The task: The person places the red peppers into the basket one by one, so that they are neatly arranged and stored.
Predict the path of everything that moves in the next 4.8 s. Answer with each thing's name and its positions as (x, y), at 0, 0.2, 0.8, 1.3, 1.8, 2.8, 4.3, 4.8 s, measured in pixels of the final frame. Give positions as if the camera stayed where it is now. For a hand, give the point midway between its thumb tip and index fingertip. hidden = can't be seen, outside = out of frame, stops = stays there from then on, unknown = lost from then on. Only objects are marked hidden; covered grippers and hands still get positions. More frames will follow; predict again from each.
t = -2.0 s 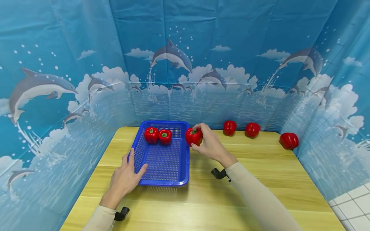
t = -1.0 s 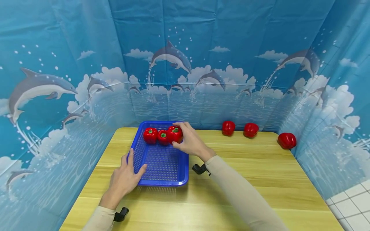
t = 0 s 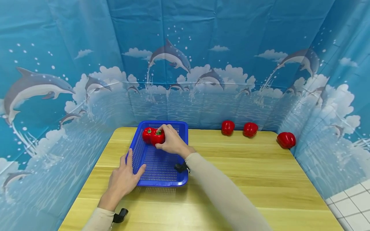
red bell pepper: (158, 137) (155, 139) (150, 146) stops
right hand: (162, 139) (160, 140) (155, 148) (154, 148) (154, 147) (166, 142) (223, 131) (229, 128)

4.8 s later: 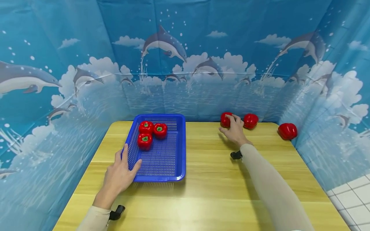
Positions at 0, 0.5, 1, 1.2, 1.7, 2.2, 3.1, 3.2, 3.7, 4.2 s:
red bell pepper: (227, 119) (226, 120) (226, 124) (227, 125) (227, 126) (226, 126) (226, 129) (225, 129) (225, 134) (221, 136)
right hand: (229, 121) (228, 119) (229, 123) (229, 124) (230, 124) (230, 123) (229, 125) (229, 126) (229, 131) (223, 133)

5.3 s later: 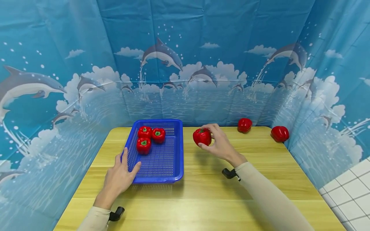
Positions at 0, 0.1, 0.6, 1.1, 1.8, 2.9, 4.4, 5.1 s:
red bell pepper: (202, 137) (201, 137) (195, 135) (187, 134) (177, 131) (167, 126) (157, 141) (157, 145)
right hand: (205, 137) (204, 136) (198, 135) (190, 134) (181, 130) (170, 123) (160, 141) (162, 143)

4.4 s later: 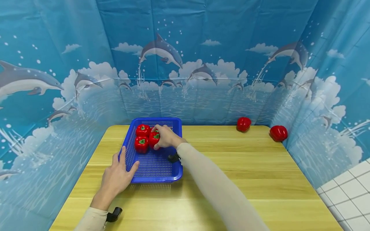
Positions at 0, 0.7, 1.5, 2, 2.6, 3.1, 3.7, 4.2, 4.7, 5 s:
red bell pepper: (243, 124) (243, 124) (243, 124) (243, 124) (243, 124) (243, 124) (243, 124) (242, 124) (240, 131) (239, 134)
right hand: (159, 140) (161, 141) (163, 136) (174, 130) (199, 126) (225, 125) (244, 123) (244, 123) (241, 130) (240, 132)

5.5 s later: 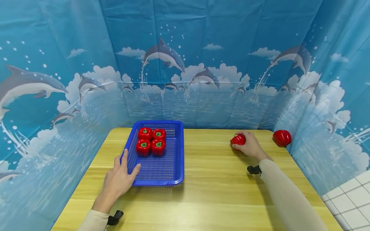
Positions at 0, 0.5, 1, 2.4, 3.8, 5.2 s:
red bell pepper: (238, 141) (233, 143) (230, 145) (218, 149) (209, 150) (183, 136)
right hand: (240, 139) (236, 141) (232, 143) (220, 148) (210, 150) (185, 134)

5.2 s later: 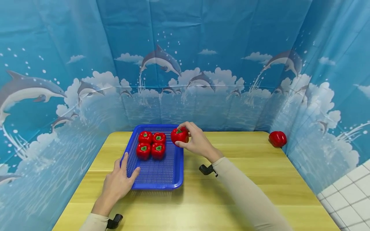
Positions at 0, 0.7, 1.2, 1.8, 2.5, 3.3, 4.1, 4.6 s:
red bell pepper: (180, 136) (162, 137) (154, 141) (146, 151) (143, 159) (139, 163) stops
right hand: (183, 136) (166, 137) (157, 140) (150, 152) (146, 160) (147, 164) (160, 155) (175, 149)

